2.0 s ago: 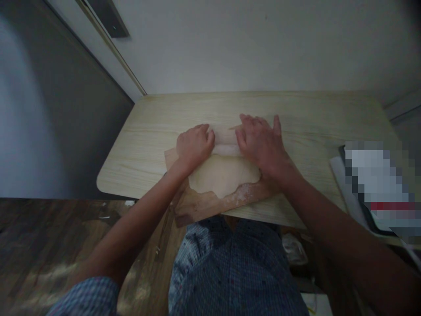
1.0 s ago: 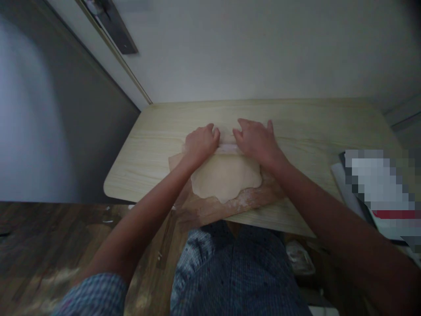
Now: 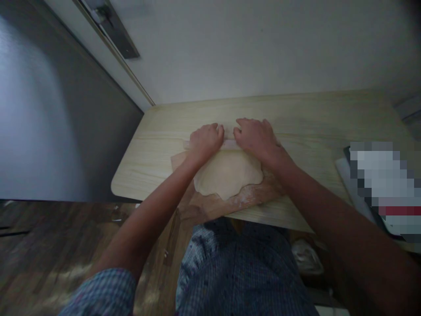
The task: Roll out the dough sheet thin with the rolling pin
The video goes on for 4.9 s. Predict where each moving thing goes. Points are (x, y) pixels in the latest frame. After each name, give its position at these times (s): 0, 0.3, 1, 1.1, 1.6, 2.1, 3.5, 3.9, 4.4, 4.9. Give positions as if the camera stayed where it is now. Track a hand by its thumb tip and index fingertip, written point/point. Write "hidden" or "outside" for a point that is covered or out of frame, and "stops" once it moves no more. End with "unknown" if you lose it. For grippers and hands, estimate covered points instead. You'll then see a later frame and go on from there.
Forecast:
wooden rolling pin: (230, 144) (232, 155) (231, 144) (231, 145) (231, 147) (231, 148) (232, 154) (231, 162) (233, 161) (232, 149)
left hand: (221, 126)/(217, 134) (223, 147)/(221, 141) (225, 128)/(222, 136) (226, 132)/(223, 140) (228, 134)/(226, 139) (229, 139)/(226, 142) (229, 150)/(224, 148) (220, 161)/(216, 154) (217, 159)/(215, 148) (219, 129)/(212, 139)
right hand: (238, 128)/(237, 127) (236, 147)/(235, 142) (236, 128)/(236, 133) (235, 132)/(235, 137) (232, 135)/(230, 126) (233, 138)/(232, 136) (235, 153)/(234, 142) (247, 169)/(242, 155) (253, 156)/(248, 145) (248, 131)/(245, 128)

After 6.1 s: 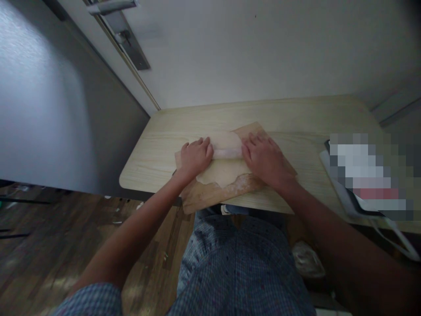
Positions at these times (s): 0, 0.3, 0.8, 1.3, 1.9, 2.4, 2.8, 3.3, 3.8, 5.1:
wooden rolling pin: (228, 154) (228, 163) (228, 162) (228, 155) (228, 158) (228, 152) (228, 148) (229, 140) stops
left hand: (210, 145)/(211, 142) (210, 159)/(210, 152) (207, 156)/(206, 142) (207, 142)/(208, 138) (205, 148)/(205, 148) (198, 142)/(199, 139) (206, 137)/(206, 141) (208, 126)/(206, 131) (208, 132)/(205, 140) (212, 130)/(208, 130)
right hand: (245, 147)/(243, 141) (244, 164)/(244, 152) (248, 154)/(245, 143) (247, 141)/(242, 135) (250, 147)/(245, 142) (253, 138)/(247, 135) (247, 135)/(243, 129) (245, 125)/(246, 123) (245, 128)/(245, 131) (236, 128)/(241, 122)

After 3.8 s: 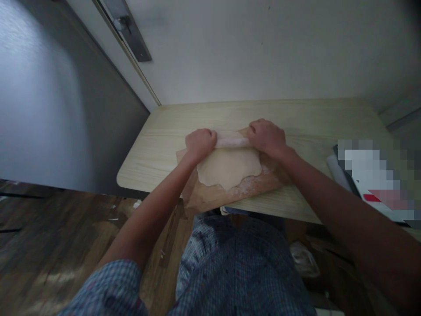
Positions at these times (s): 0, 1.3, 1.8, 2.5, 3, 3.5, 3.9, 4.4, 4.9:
wooden rolling pin: (233, 142) (234, 142) (234, 137) (233, 142) (231, 155) (232, 150) (234, 143) (235, 138) (233, 151)
left hand: (212, 132)/(208, 139) (216, 130)/(211, 129) (215, 123)/(210, 122) (213, 135)/(210, 139) (215, 150)/(211, 148) (215, 137)/(213, 132) (216, 127)/(215, 125) (212, 121)/(211, 125) (213, 144)/(212, 144)
right hand: (251, 129)/(250, 132) (242, 128)/(246, 122) unknown

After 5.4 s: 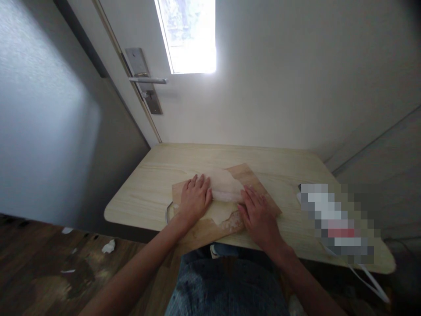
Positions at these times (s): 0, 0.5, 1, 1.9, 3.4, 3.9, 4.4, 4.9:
wooden rolling pin: (226, 197) (229, 182) (228, 178) (224, 197) (219, 200) (218, 198) (218, 190) (218, 200)
left hand: (210, 189)/(210, 180) (217, 165)/(215, 168) (217, 158)/(215, 162) (213, 193)/(205, 184) (204, 193)/(201, 186) (202, 191)/(200, 182) (201, 176)/(200, 177) (203, 195)/(201, 186)
right hand: (240, 205)/(240, 192) (241, 173)/(240, 168) (241, 165)/(242, 161) (241, 197)/(238, 186) (238, 205)/(235, 193) (235, 196)/(232, 184) (232, 178)/(231, 171) (235, 199)/(234, 188)

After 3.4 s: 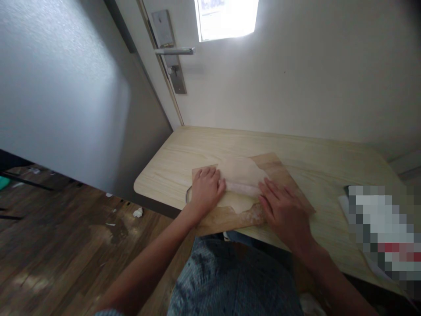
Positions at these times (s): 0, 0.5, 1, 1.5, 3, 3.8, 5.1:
wooden rolling pin: (239, 189) (239, 187) (238, 178) (239, 189) (234, 178) (237, 201) (236, 188)
left hand: (223, 180)/(221, 172) (222, 177)/(220, 168) (222, 162)/(220, 163) (223, 182)/(220, 172) (217, 161)/(217, 164) (216, 195)/(213, 181) (220, 176)/(218, 174)
right hand: (261, 197)/(259, 184) (259, 187)/(256, 174) (256, 167)/(255, 160) (258, 190)/(257, 178) (251, 167)/(251, 162) (254, 208)/(251, 192) (251, 181)/(249, 173)

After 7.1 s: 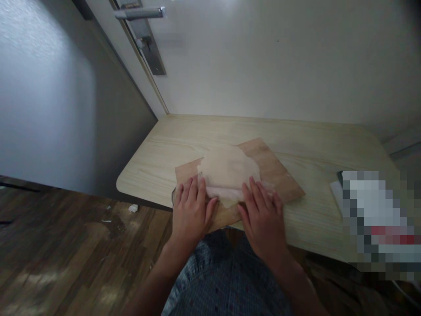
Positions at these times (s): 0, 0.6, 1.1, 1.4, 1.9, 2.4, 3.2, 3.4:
wooden rolling pin: (226, 193) (228, 167) (227, 158) (226, 171) (225, 188) (228, 162) (229, 160) (224, 176)
left hand: (215, 197)/(204, 179) (223, 151)/(214, 151) (217, 131)/(212, 143) (215, 162)/(213, 160) (224, 199)/(212, 177) (228, 144)/(220, 145) (220, 150)/(217, 154) (218, 172)/(214, 162)
right hand: (240, 203)/(242, 184) (234, 153)/(235, 145) (236, 139)/(239, 140) (233, 163)/(234, 158) (232, 202)/(232, 181) (231, 147)/(234, 143) (234, 156)/(234, 154) (229, 179)/(230, 168)

